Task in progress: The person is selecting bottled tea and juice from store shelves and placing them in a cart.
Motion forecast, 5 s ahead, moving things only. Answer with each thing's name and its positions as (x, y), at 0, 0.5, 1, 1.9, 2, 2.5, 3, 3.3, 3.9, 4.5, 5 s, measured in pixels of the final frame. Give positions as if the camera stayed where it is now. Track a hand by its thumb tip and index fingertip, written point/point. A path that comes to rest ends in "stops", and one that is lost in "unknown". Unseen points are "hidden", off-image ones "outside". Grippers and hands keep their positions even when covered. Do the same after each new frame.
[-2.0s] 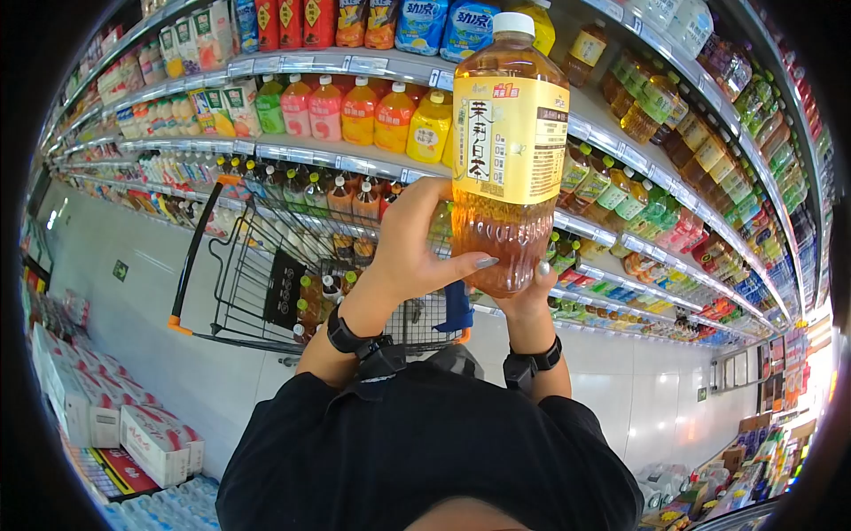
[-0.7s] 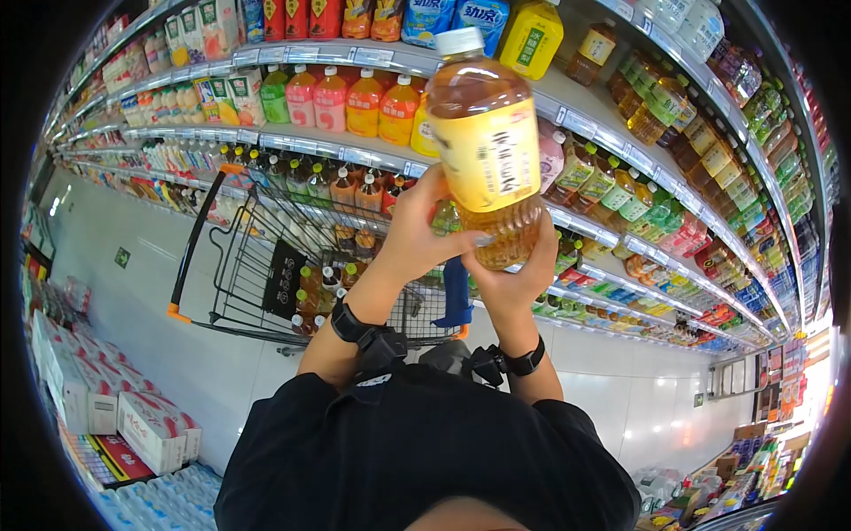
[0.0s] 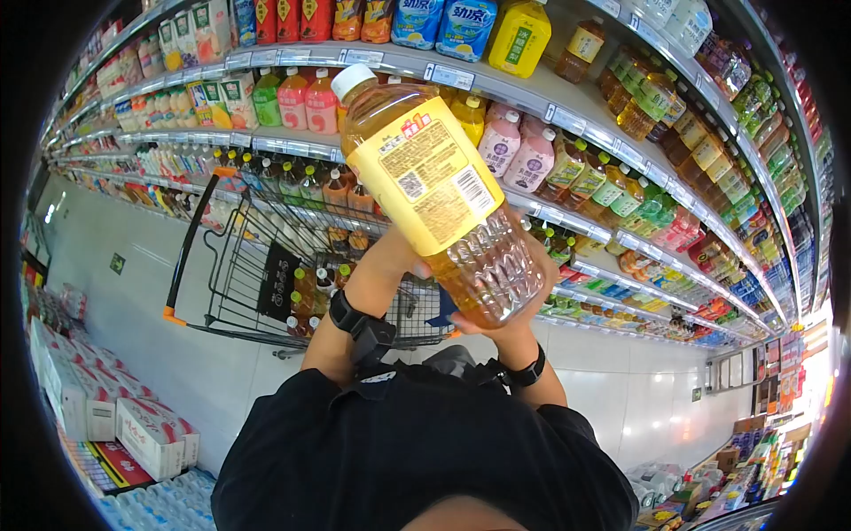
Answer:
yellow-label jasmine tea bottle: (436, 196) (452, 217) (517, 218) (643, 209) (637, 201) (625, 113) (592, 61) (582, 56) (575, 51) (570, 46) (577, 48)
left hand: (431, 267)/(455, 193) (446, 279)/(447, 245) (497, 288)/(510, 237) (646, 216)/(651, 180) (645, 202)/(649, 166) (629, 120)/(623, 82) (597, 80)/(595, 67) (592, 70)/(588, 65) (576, 65)/(570, 69) (572, 59)/(562, 60) (580, 59)/(570, 63)
right hand: (439, 319)/(519, 238) (436, 329)/(507, 267) (498, 298)/(540, 254) (612, 213)/(632, 187) (609, 203)/(610, 181) (620, 115)/(619, 88) (580, 87)/(574, 75) (564, 76)/(562, 70) (563, 68)/(580, 67) (565, 60)/(577, 62) (573, 63)/(577, 66)

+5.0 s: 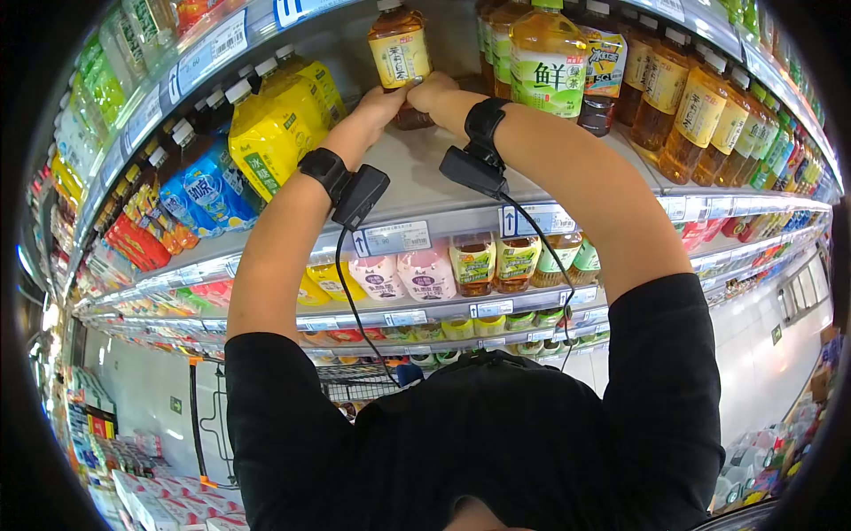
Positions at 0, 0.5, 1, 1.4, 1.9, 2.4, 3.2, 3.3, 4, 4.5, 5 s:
left hand: (411, 80)/(411, 90) (415, 78)/(399, 87) (416, 82)/(399, 93) (409, 77)/(400, 96) (352, 159)/(403, 148) (426, 394)/(414, 345) (303, 530)/(320, 530) (308, 527)/(323, 526) (284, 463)/(294, 457) (319, 449)/(322, 446) (313, 439)/(321, 437)
right hand: (402, 94)/(419, 89) (407, 90)/(423, 86) (409, 101)/(427, 87) (401, 105)/(422, 93) (451, 251)/(423, 202) (423, 418)/(397, 403) outside outside (332, 461)/(320, 447) (320, 436)/(314, 426) (327, 441)/(326, 438)

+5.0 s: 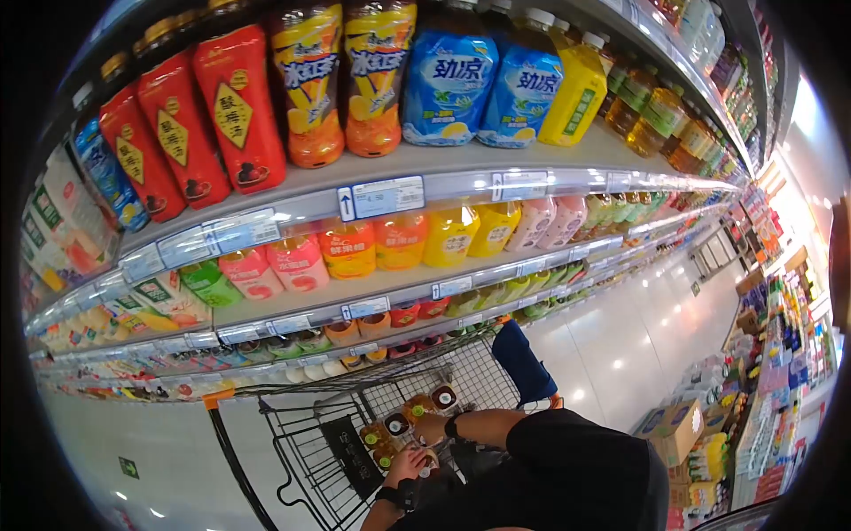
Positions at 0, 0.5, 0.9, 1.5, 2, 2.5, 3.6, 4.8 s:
white-label iced tea bottle: (423, 449) (428, 450) (453, 457) (652, 401) (696, 408) (718, 405) (694, 498) (728, 484)
left hand: (414, 448)/(411, 443) (435, 458)/(405, 429) (467, 453)/(431, 432) (681, 430)/(673, 404) (719, 448)/(721, 412) (730, 452)/(713, 413) (699, 530)/(703, 494) (727, 513)/(726, 496)
right hand: (428, 441)/(421, 441) (440, 457)/(432, 453) (482, 477)/(471, 471) (677, 442)/(669, 390) (717, 426)/(688, 422) (723, 453)/(715, 427) outside/(738, 503) (747, 492)/(726, 504)

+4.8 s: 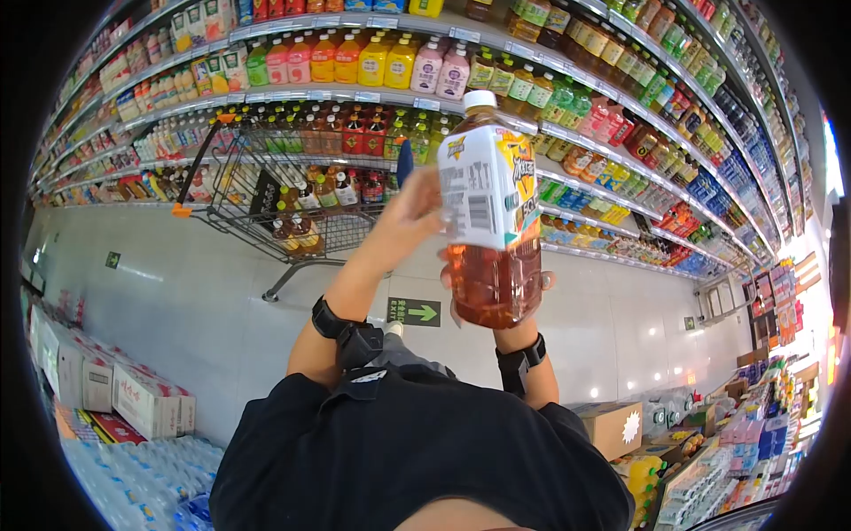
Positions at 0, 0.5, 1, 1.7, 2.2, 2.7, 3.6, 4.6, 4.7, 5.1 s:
white-label iced tea bottle: (489, 212) (522, 207) (594, 169) (585, 123) (562, 90) (572, 64) (565, 33) (556, 30) stops
left hand: (448, 219)/(447, 177) (516, 206)/(518, 196) (593, 165)/(588, 166) (580, 116)/(586, 118) (553, 86)/(565, 88) (555, 66)/(554, 49) (564, 46)/(555, 22) (554, 46)/(547, 24) stops
right hand: (554, 274)/(467, 229) (573, 230)/(499, 215) (624, 196)/(582, 175) (603, 139)/(564, 129) (574, 102)/(549, 94) (564, 75)/(562, 66) (566, 46)/(576, 33) (562, 41)/(572, 32) stops

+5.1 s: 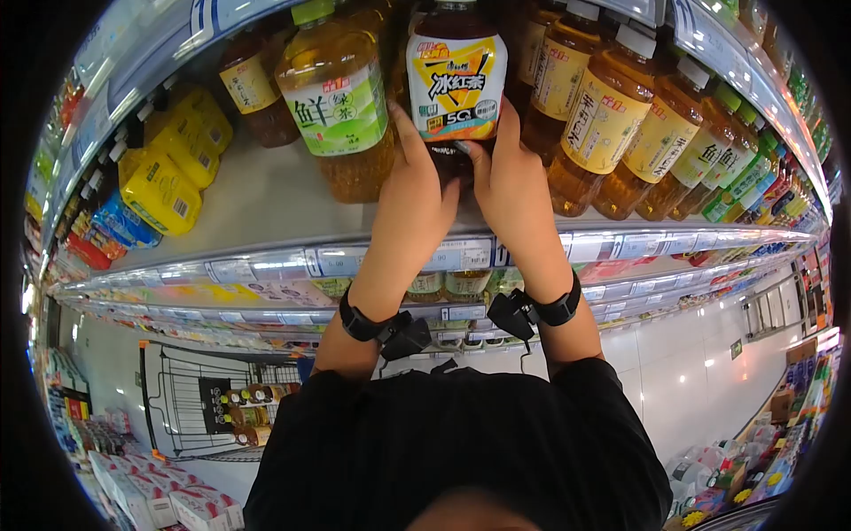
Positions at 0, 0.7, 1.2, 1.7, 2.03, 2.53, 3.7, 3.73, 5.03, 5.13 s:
yellow-label jasmine tea bottle: hidden hidden hidden hidden hidden hidden (215, 460) (215, 460) (216, 438) (191, 440)
left hand: (453, 181)/(391, 107) (466, 184)/(400, 109) (469, 185)/(400, 113) (462, 296)/(429, 222) (439, 397)/(442, 381) (388, 474)/(385, 483) (216, 471)/(213, 464) (214, 468)/(211, 462) (238, 450)/(235, 433) (234, 452)/(222, 424)
right hand: (473, 146)/(501, 97) (460, 161)/(499, 116) (467, 159)/(493, 129) (529, 279)/(552, 248) (475, 389)/(483, 378) (466, 482)/(464, 482) (229, 449)/(232, 447) (230, 444)/(232, 442) (231, 437)/(232, 432) (210, 441)/(211, 434)

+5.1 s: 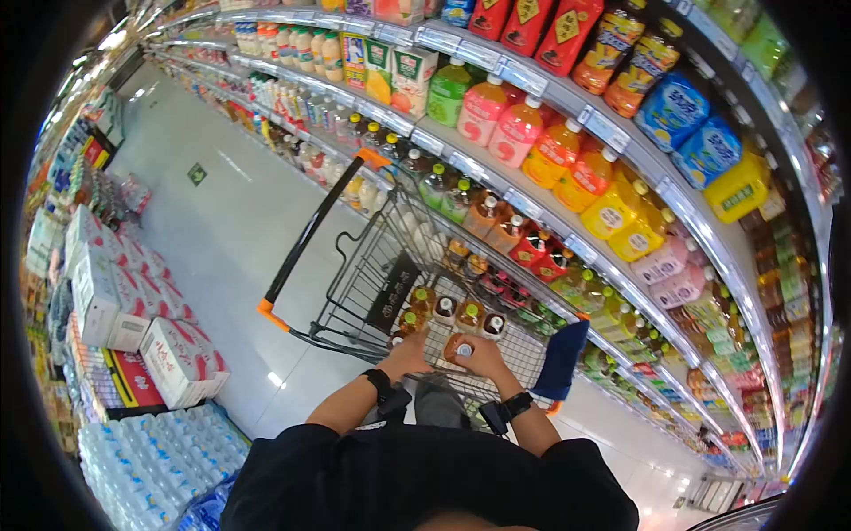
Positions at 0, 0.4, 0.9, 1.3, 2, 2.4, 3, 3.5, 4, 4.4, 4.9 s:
yellow-label jasmine tea bottle: (459, 350) (490, 417) outside outside outside outside outside outside outside outside outside
left hand: (431, 372)/(428, 329) (479, 399)/(488, 347) outside/(551, 500) outside/(567, 522) outside outside/(555, 517) outside/(598, 503) (589, 504)/(621, 462) (625, 519)/(650, 485) (652, 527)/(679, 497) (670, 522)/(695, 495)
right hand: (456, 357)/(458, 347) (515, 426)/(513, 411) outside/(581, 496) outside/(577, 528) outside outside/(588, 523) outside outside outside outside outside

